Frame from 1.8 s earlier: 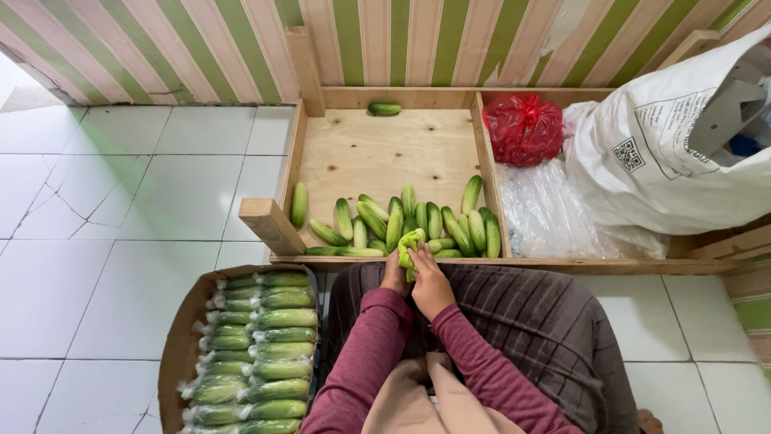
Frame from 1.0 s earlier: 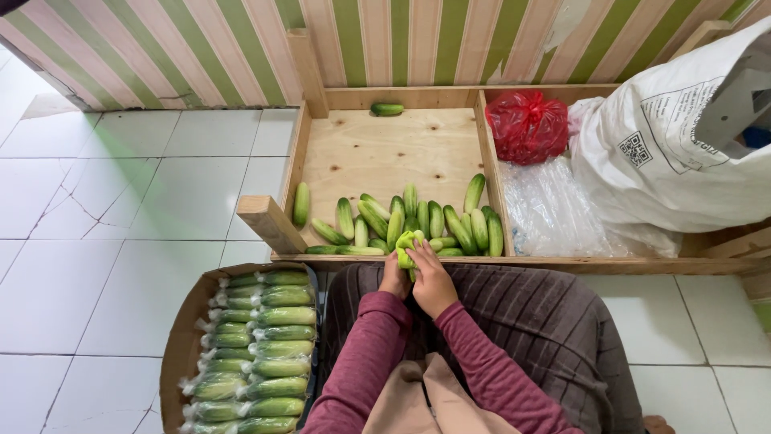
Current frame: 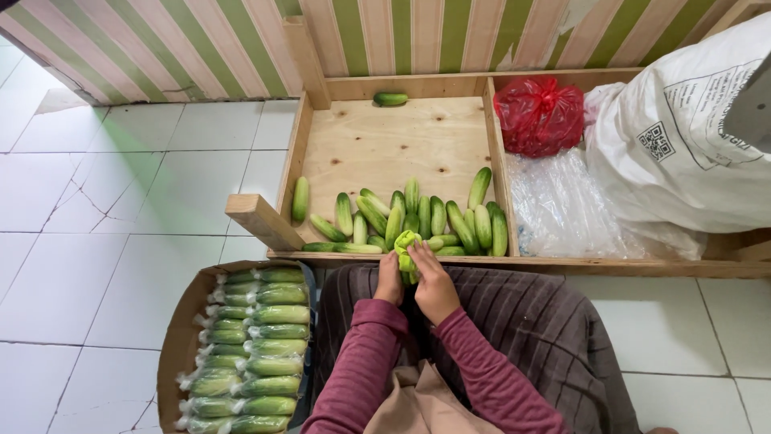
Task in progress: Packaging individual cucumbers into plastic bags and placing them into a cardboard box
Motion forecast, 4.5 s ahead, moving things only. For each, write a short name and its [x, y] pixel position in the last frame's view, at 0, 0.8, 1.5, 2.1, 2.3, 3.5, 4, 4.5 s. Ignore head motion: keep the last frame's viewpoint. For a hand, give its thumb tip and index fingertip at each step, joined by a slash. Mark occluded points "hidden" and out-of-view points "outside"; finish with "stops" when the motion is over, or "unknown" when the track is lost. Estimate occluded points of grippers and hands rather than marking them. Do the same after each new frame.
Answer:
lime green cloth: [407, 248] [413, 240] [422, 242] [418, 252] [428, 244] [416, 254] [424, 251] [424, 250]
right hand: [423, 270]/[406, 245] [424, 266]/[417, 237] [426, 266]/[425, 239] [420, 271]/[417, 249] [429, 261]/[432, 236] [417, 272]/[416, 253] [428, 267]/[427, 246] [431, 268]/[426, 247]

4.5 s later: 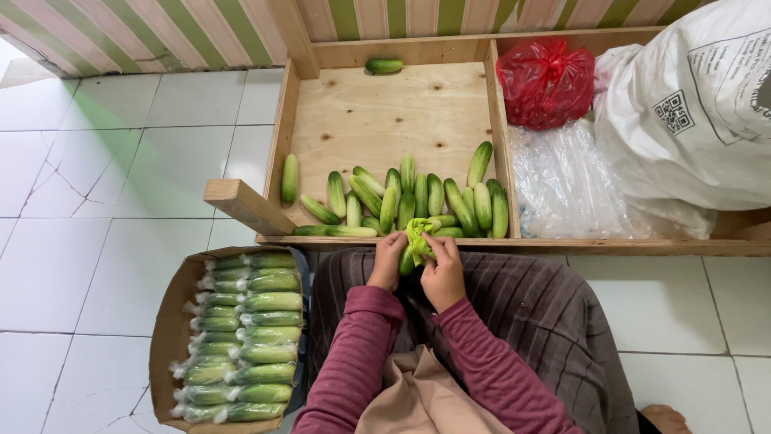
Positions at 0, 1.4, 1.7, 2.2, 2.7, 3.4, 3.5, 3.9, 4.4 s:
lime green cloth: [420, 236] [425, 235] [408, 248] [426, 235] [410, 243] [408, 247] [412, 245] [423, 236] [451, 221]
right hand: [428, 255]/[422, 233] [434, 251]/[430, 232] [413, 267]/[408, 248] [433, 250]/[432, 234] [417, 260]/[414, 243] [411, 263]/[408, 247] [416, 259]/[413, 245] [431, 251]/[429, 233] [455, 230]/[466, 215]

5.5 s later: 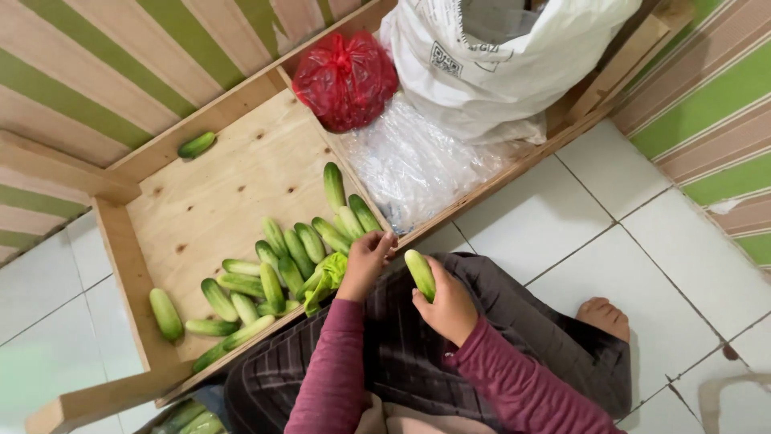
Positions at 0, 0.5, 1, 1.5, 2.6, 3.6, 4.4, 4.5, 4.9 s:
green cucumber: [420, 275] [433, 244] [434, 237] [430, 237] [431, 237] [432, 247] [354, 304] [344, 311] [345, 353]
clear plastic bag: hidden hidden hidden hidden [440, 188] [310, 239] [304, 348] [309, 358] [305, 386]
left hand: [391, 234]/[395, 238] [429, 165]/[451, 140] [447, 164]/[468, 140] [408, 168]/[417, 162] [446, 141]/[439, 147] [340, 242]/[321, 255] [312, 362]/[303, 355] [316, 369]/[305, 365] [315, 397]/[297, 389]
right hand: [412, 291]/[420, 255] [423, 252]/[438, 231] [425, 247]/[432, 224] [421, 246]/[433, 225] [426, 249]/[431, 222] [420, 263]/[435, 237] [352, 319]/[361, 287] [344, 325]/[354, 295] [348, 365]/[365, 333]

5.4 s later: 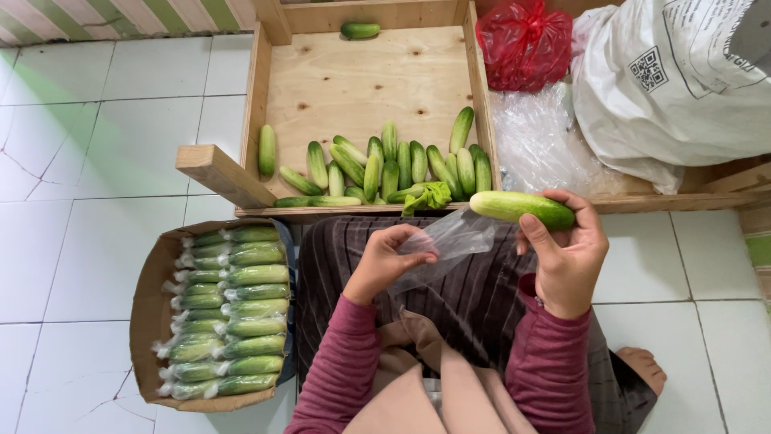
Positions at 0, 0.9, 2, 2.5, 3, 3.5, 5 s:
green cucumber: [522, 210] [442, 233] hidden [397, 244] [387, 234] [388, 235] [379, 245]
clear plastic bag: [446, 245] [446, 244] [461, 238] [385, 191] [352, 182] [352, 182] [350, 189]
left hand: [442, 259]/[435, 243] [450, 250]/[442, 234] [460, 260]/[455, 231] [393, 217]/[392, 211] [366, 210]/[368, 206] [368, 213]/[366, 206] [378, 209]/[372, 211]
right hand: [526, 214]/[549, 197] [441, 261]/[471, 190] [482, 231]/[482, 204] [449, 251]/[449, 242] [410, 265]/[407, 264] [405, 267]/[407, 268] [424, 242]/[423, 237]

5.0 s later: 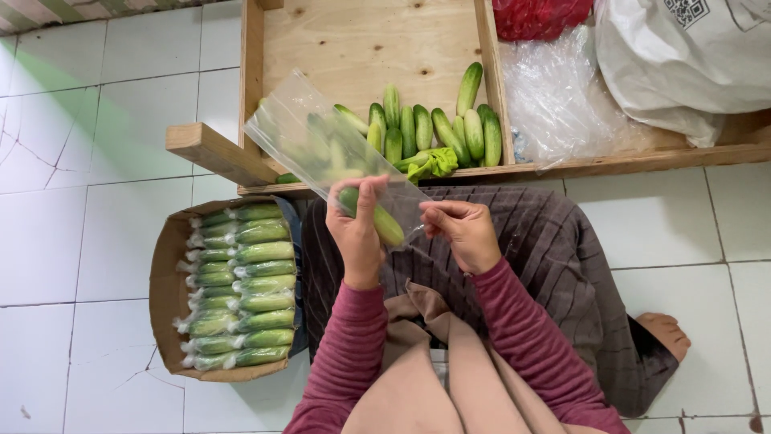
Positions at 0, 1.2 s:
green cucumber: [372, 217] [408, 223]
clear plastic bag: [340, 159] [394, 164]
left hand: [368, 179]/[363, 181] [406, 198]/[408, 181]

